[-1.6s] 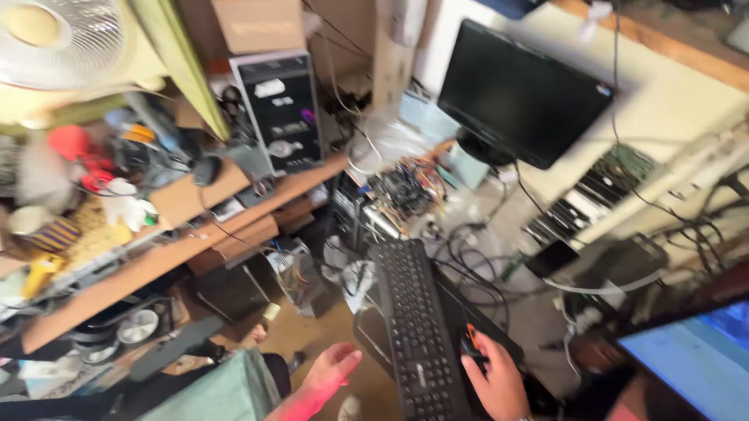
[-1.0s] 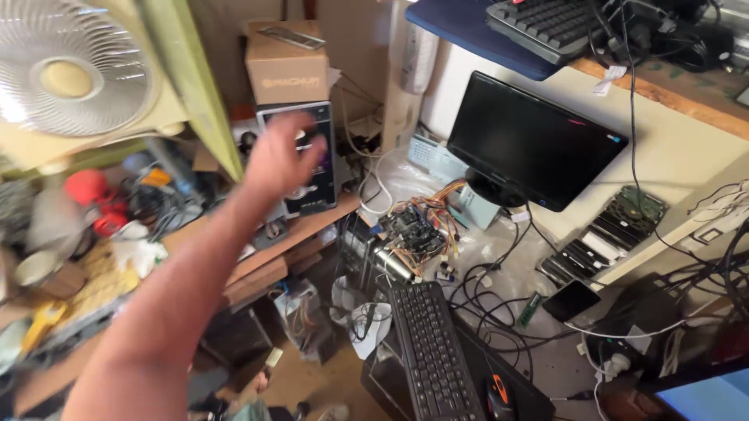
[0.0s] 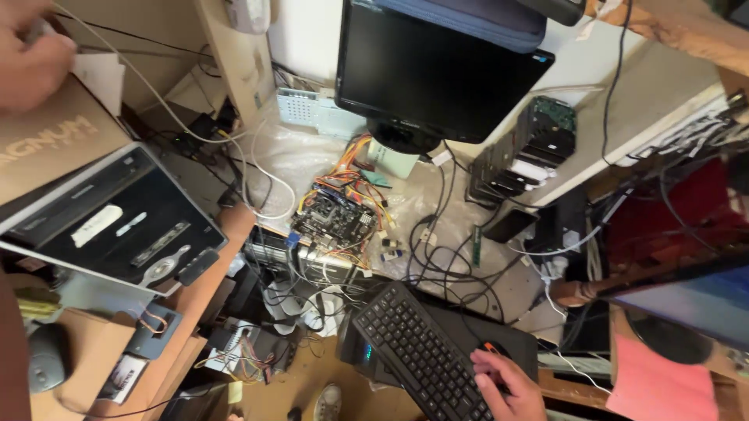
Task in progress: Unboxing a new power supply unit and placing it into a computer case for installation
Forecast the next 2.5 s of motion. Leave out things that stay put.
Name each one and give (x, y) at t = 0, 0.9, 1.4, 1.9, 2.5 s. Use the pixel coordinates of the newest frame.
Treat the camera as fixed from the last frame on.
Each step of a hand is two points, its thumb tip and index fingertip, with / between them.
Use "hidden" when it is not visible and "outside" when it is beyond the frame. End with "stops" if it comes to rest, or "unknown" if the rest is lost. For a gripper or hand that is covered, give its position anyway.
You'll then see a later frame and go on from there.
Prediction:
brown Magnum cardboard box: (53, 146) (53, 146) (53, 146) (53, 146) outside
flat metal bracket: (37, 32) (272, 148) (297, 171) (275, 168) (275, 168)
left hand: (62, 36)/(91, 19) (272, 175)/(270, 169) (294, 186)/(292, 181) (194, 265)/(180, 239) outside

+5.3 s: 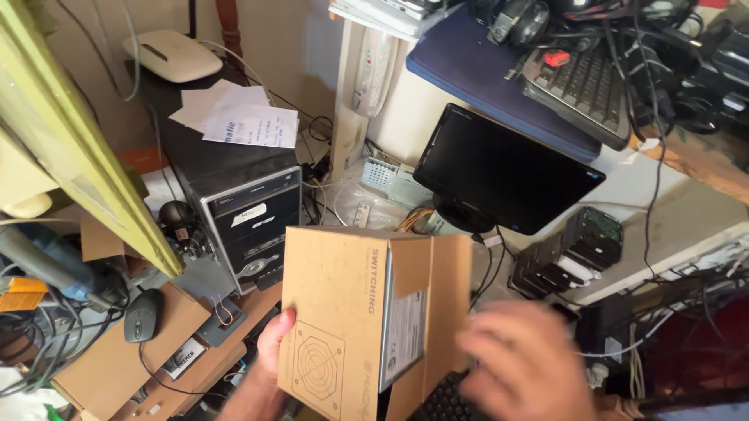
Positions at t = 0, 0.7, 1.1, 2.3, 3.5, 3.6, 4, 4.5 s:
brown Magnum cardboard box: (369, 322) (372, 303) (394, 332) (387, 319) hidden hidden hidden hidden
grey power supply unit: (404, 337) (388, 295) (406, 322) (408, 285) hidden hidden hidden hidden
coiled black power cord: hidden (391, 358) (397, 396) (410, 376) (532, 348) (542, 349) (536, 388) (491, 368)
left hand: (320, 395)/(377, 372) (295, 300)/(341, 284) (319, 299)/(370, 289) (312, 310)/(354, 308) unknown
right hand: (462, 370)/(466, 336) (413, 420)/(422, 415) (421, 297)/(425, 229) (435, 379)/(438, 375) (596, 329)/(584, 322) (602, 334)/(590, 330) (583, 386)/(578, 386) (557, 358)/(552, 346)

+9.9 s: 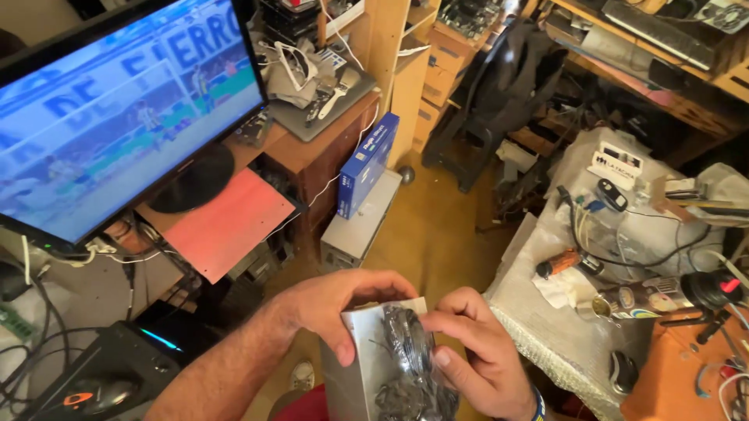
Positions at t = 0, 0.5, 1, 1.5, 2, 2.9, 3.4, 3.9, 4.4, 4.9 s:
grey power supply unit: (386, 365) (349, 342) (352, 322) (368, 300) (350, 250) (345, 235) (338, 239) (345, 271) (337, 311) (350, 315)
clear plastic wrap: (410, 357) (369, 333) (397, 321) (405, 301) (384, 265) (367, 269) (371, 277) (332, 309) (343, 262) (359, 274)
left hand: (347, 361)/(415, 303) (311, 339)/(383, 281) (344, 346)/(385, 268) (379, 352)/(365, 249) (378, 286)/(336, 214) (354, 282)/(301, 198) (350, 290)/(287, 209) (272, 235)/(295, 207) (325, 266)/(311, 260) (329, 280)/(313, 267)
right hand: (442, 353)/(420, 321) (408, 336)/(401, 351) (426, 346)/(425, 328) (408, 312)/(445, 314) (399, 289)/(406, 285) (402, 305)/(396, 286) (383, 304)/(389, 286) (380, 308)/(411, 221) (401, 284)/(369, 275) (410, 315)/(407, 289)

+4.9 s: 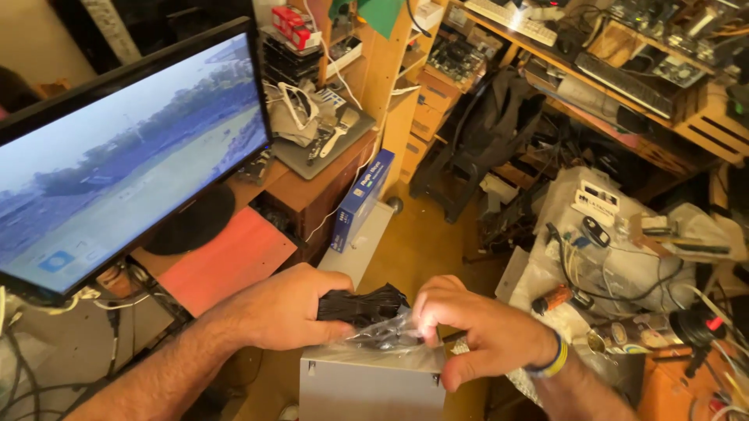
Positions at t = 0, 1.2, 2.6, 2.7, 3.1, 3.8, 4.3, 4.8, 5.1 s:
grey power supply unit: (371, 372) (364, 369) (385, 370) (378, 370) (371, 320) (384, 382) (371, 371) (380, 361) (379, 372)
clear plastic wrap: (389, 333) (376, 331) (398, 333) (394, 334) (397, 338) (408, 367) (437, 375) (442, 395) (445, 406)
left hand: (348, 334)/(331, 320) (379, 312)/(362, 318) (366, 326)/(372, 311) (354, 325)/(361, 308) (376, 339)/(377, 324) (400, 335)/(365, 318) (347, 305)/(360, 309) (337, 314)/(370, 320) (332, 364)/(359, 313)
right hand: (450, 382)/(434, 347) (402, 336)/(409, 335) (419, 352)/(431, 340) (415, 348)/(422, 337) (408, 353)/(415, 347) (423, 404)/(430, 396) (491, 339)/(478, 353) (405, 327)/(406, 322) (428, 331)/(436, 353)

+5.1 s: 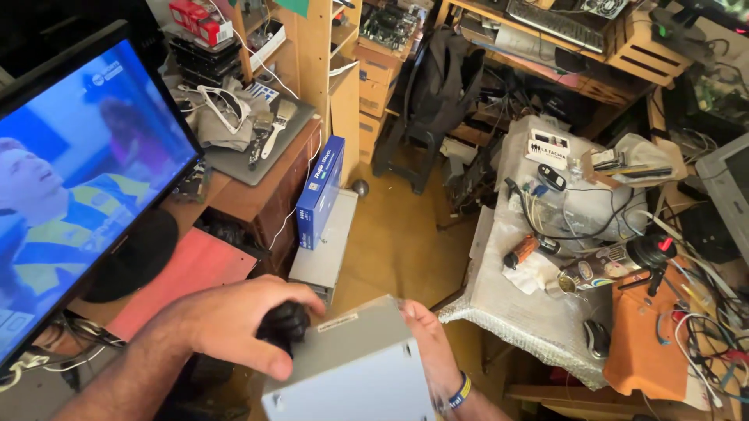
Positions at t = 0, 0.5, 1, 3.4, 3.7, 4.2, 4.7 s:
grey power supply unit: (349, 368) (402, 365) (426, 326) hidden hidden hidden hidden
clear plastic wrap: (427, 380) (429, 396) hidden outside outside outside outside
left hand: (294, 375)/(321, 312) (370, 356)/(413, 330) (418, 300)/(424, 285) outside outside outside outside
right hand: (399, 311)/(411, 330) (395, 346)/(396, 343) (450, 343)/(443, 339) outside outside outside outside

